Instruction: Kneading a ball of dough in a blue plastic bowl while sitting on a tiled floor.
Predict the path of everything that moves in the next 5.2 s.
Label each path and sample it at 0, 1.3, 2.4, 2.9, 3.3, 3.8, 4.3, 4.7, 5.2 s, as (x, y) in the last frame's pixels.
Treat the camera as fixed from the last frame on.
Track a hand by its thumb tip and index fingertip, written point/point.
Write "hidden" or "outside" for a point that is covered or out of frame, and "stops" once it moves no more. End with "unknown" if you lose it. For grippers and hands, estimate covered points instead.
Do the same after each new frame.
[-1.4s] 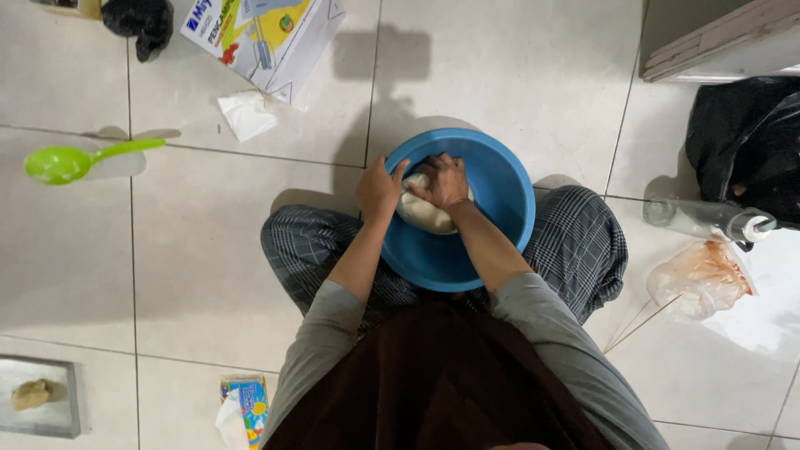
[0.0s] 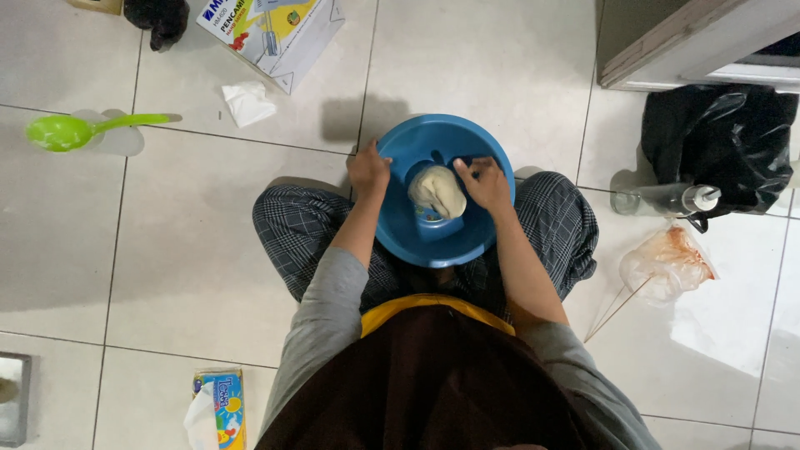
white dough ball: (438, 191) (418, 193) (438, 159) (436, 170) (413, 168) (438, 201) (422, 173) (425, 202) (442, 174)
blue plastic bowl: (440, 190) (441, 188) (443, 180) (443, 180) (446, 177) (447, 175) (450, 174) stops
left hand: (390, 159)/(372, 144) (389, 156)/(372, 142) (388, 151)/(371, 136) (393, 130)/(381, 141) (393, 131)/(380, 144) (394, 131)/(382, 148) stops
right hand: (454, 165)/(468, 177) (402, 169)/(412, 162) (425, 176)/(424, 155) (485, 163)/(479, 162) (408, 143)/(417, 136) (437, 217)/(452, 213) (409, 153)/(424, 139) (415, 230)/(422, 211) (443, 150)/(452, 139)

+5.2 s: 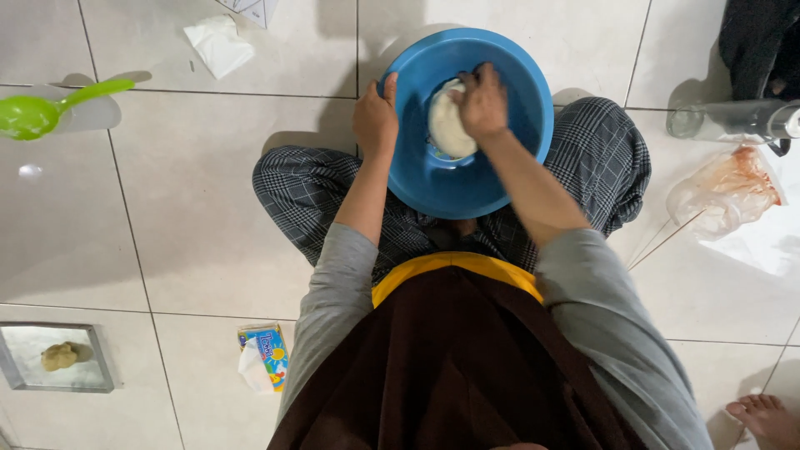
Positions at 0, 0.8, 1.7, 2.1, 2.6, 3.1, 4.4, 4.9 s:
white dough ball: (452, 121) (467, 150) (442, 167) (474, 135) (438, 132) (460, 167) (467, 149) (436, 134)
left hand: (394, 76)/(384, 97) (394, 77)/(381, 97) (394, 79)/(372, 90) (396, 80)/(375, 89) (393, 82)/(372, 92) (400, 88)/(372, 90) stops
right hand: (451, 91)/(462, 74) (475, 149)/(480, 126) (435, 184)/(432, 171) (475, 124)/(485, 95) (394, 129)/(405, 107) (468, 160)/(481, 146) (478, 141)/(485, 117) (401, 108)/(421, 98)

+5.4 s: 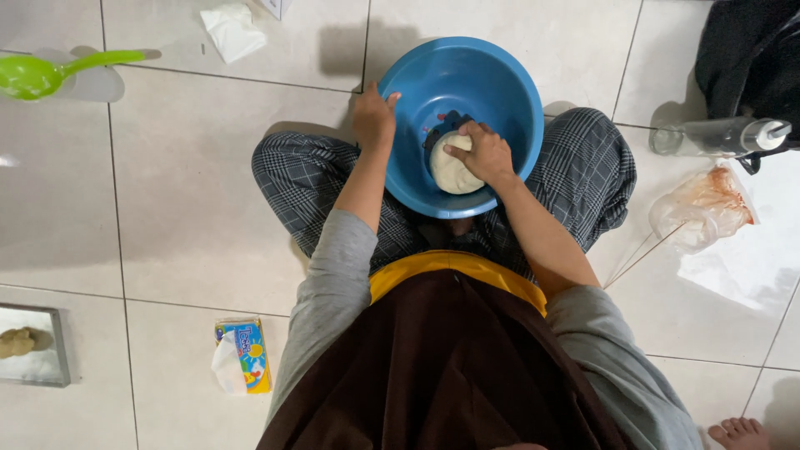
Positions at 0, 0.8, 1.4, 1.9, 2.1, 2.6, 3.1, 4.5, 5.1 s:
white dough ball: (456, 164) (437, 142) (440, 159) (434, 137) (434, 163) (446, 121) (439, 140) (441, 152) (446, 130)
right hand: (448, 149)/(464, 135) (424, 98)/(433, 94) (437, 150)/(436, 145) (418, 112)/(427, 97) (421, 153)/(434, 137) (440, 161)/(434, 145) (439, 77)/(442, 92) (417, 141)/(421, 121) (449, 151)/(452, 128)

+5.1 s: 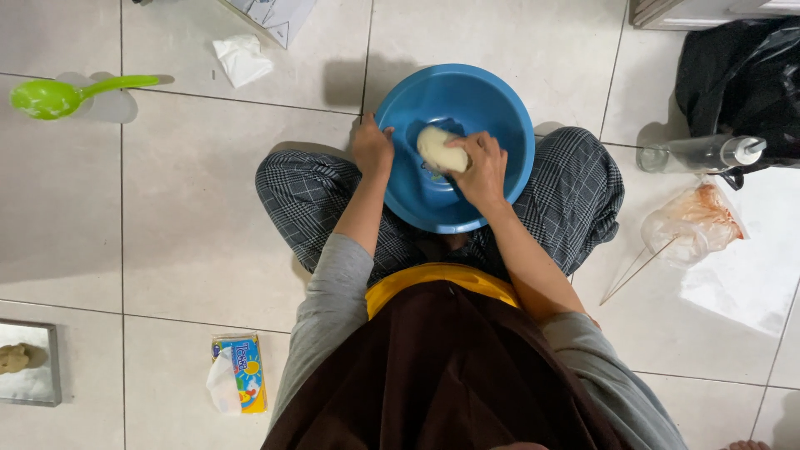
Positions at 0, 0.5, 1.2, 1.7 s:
white dough ball: (442, 149) (437, 157) (439, 192) (434, 164)
right hand: (445, 169)/(448, 146) (450, 114)/(451, 113) (420, 208)/(437, 185) (407, 129)/(427, 123)

